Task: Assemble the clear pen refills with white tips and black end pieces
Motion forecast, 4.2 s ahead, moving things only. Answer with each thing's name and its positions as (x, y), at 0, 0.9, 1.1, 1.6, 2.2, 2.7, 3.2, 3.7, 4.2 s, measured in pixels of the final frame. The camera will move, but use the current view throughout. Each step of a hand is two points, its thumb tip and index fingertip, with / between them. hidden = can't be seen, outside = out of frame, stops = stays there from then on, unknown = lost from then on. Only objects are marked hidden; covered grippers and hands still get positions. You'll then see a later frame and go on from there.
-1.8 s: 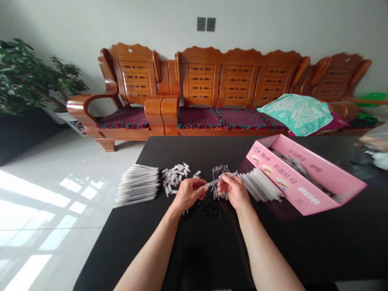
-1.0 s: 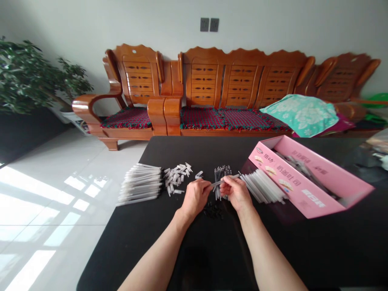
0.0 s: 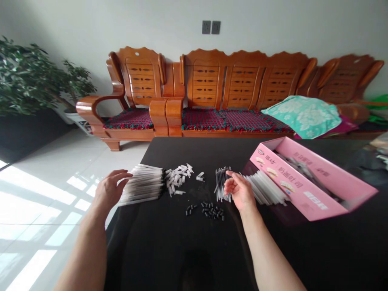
translucent pen barrel: hidden (244, 183) (241, 181) (235, 179) stops
left hand: (128, 178)/(132, 176) (191, 182)/(195, 181) (196, 188)/(200, 188) (200, 189)/(203, 190) (204, 202)/(209, 201) (203, 199)/(206, 201) (201, 195)/(204, 196) (199, 196)/(205, 196) (201, 189)/(205, 188)
right hand: (233, 174)/(228, 173) (246, 186)/(247, 189) (242, 175)/(241, 180) (236, 175)/(235, 175) (235, 174)/(235, 176) stops

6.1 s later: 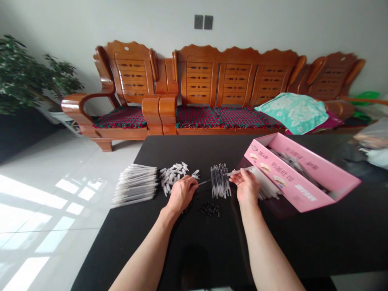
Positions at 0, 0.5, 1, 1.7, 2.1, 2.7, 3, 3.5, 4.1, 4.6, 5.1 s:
translucent pen barrel: (238, 171) (237, 171) (230, 173) (231, 173) (221, 175) stops
left hand: (196, 185)/(198, 188) (198, 186)/(199, 188) (194, 176)/(194, 180) (198, 190)/(198, 192) (204, 183)/(203, 184) (209, 186)/(206, 186) (208, 186)/(205, 186) (209, 186)/(204, 186) (209, 187)/(205, 185) (208, 184)/(205, 190) (207, 183)/(205, 190)
right hand: (241, 169)/(241, 170) (238, 169)/(238, 171) (231, 171)/(230, 172) (232, 171)/(231, 171) (222, 173)/(223, 174) stops

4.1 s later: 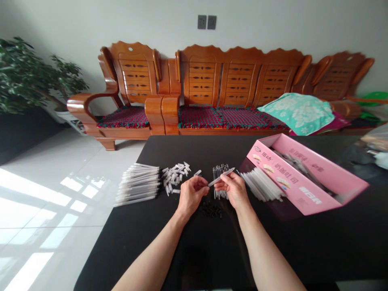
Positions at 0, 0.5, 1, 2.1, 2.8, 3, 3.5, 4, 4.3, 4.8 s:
translucent pen barrel: (221, 177) (222, 176) (222, 176) (221, 176) (221, 177) (221, 177) (225, 178) (229, 173) (228, 174) (224, 177)
small black pen end piece: (207, 186) hidden hidden hidden hidden hidden hidden (217, 170) (214, 185) (208, 184)
left hand: (211, 188)/(207, 185) (210, 185)/(207, 190) (210, 184)/(207, 191) (210, 184)/(206, 182) (210, 184)/(206, 189) (210, 185)/(205, 185) (184, 172)/(184, 170) (194, 182)/(198, 181) (196, 185)/(199, 183) (205, 189)/(206, 184)
right hand: (221, 175)/(222, 177) (223, 175)/(224, 176) (222, 175)/(223, 176) (223, 174)/(223, 175) (222, 175)/(222, 175) (222, 175)/(223, 175) (226, 174)/(227, 164) (228, 177)/(226, 170) (227, 174)/(224, 173) (223, 175)/(220, 175)

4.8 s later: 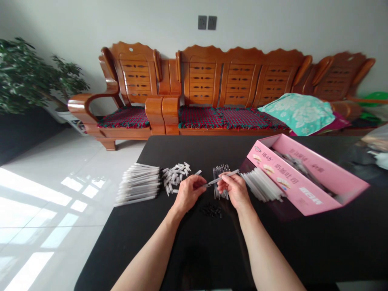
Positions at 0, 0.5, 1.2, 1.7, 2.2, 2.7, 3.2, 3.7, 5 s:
translucent pen barrel: (224, 177) (222, 178) (222, 180) (186, 166) hidden hidden hidden hidden hidden
left hand: (205, 189)/(206, 184) (210, 186)/(209, 186) (210, 186)/(212, 192) (171, 175)/(173, 175) (124, 182)/(126, 181) (133, 176)/(136, 171) (185, 179)/(188, 176) (198, 193)/(202, 193) (197, 193)/(199, 192)
right hand: (223, 176)/(220, 176) (222, 177)/(220, 177) (220, 178)/(219, 180) (230, 172)/(224, 171) (229, 172)/(224, 171) (235, 170)/(231, 170) (252, 182)/(255, 181) (240, 184)/(244, 185) (239, 178)/(240, 181)

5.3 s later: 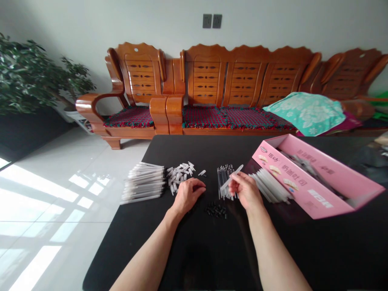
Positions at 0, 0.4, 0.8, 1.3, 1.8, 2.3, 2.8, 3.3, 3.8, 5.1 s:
translucent pen barrel: (232, 177) (235, 175) (239, 175) (237, 175) (242, 174) (244, 173) (228, 178) (234, 176) (233, 176) (228, 178)
thin pen refill: hidden hidden hidden (216, 178) (213, 186) stops
left hand: (204, 189)/(206, 188) (205, 192)/(206, 189) (222, 189)/(218, 184) (212, 188)/(210, 189) (208, 183)/(208, 186) (207, 185)/(207, 188) (214, 188)/(219, 181) (198, 187)/(201, 188) (203, 193)/(204, 193) (215, 186)/(211, 187)
right hand: (232, 175)/(232, 178) (235, 173)/(236, 176) (239, 172)/(239, 176) (237, 172)/(237, 176) (243, 172)/(241, 173) (246, 172)/(245, 173) (229, 175)/(229, 176) (237, 173)/(233, 172) (236, 174)/(233, 174) (230, 175)/(229, 176)

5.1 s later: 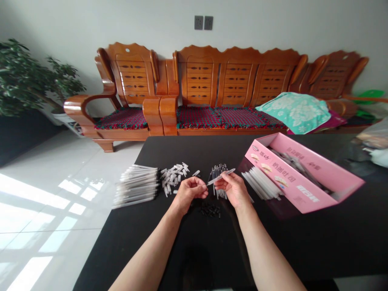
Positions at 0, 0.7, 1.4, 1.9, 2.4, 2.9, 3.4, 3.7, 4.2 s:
left hand: (208, 186)/(204, 187) (209, 184)/(204, 186) (207, 182)/(206, 190) (207, 182)/(206, 191) (209, 184)/(205, 191) (210, 186)/(205, 188) (211, 189)/(207, 191) (182, 175)/(184, 173) (184, 182)/(185, 177)
right hand: (223, 174)/(222, 175) (221, 175)/(221, 176) (221, 175)/(221, 176) (221, 175)/(221, 177) (220, 175)/(221, 177) (220, 175)/(220, 176) (220, 175)/(220, 177) (222, 174)/(220, 174) (218, 178)/(215, 169)

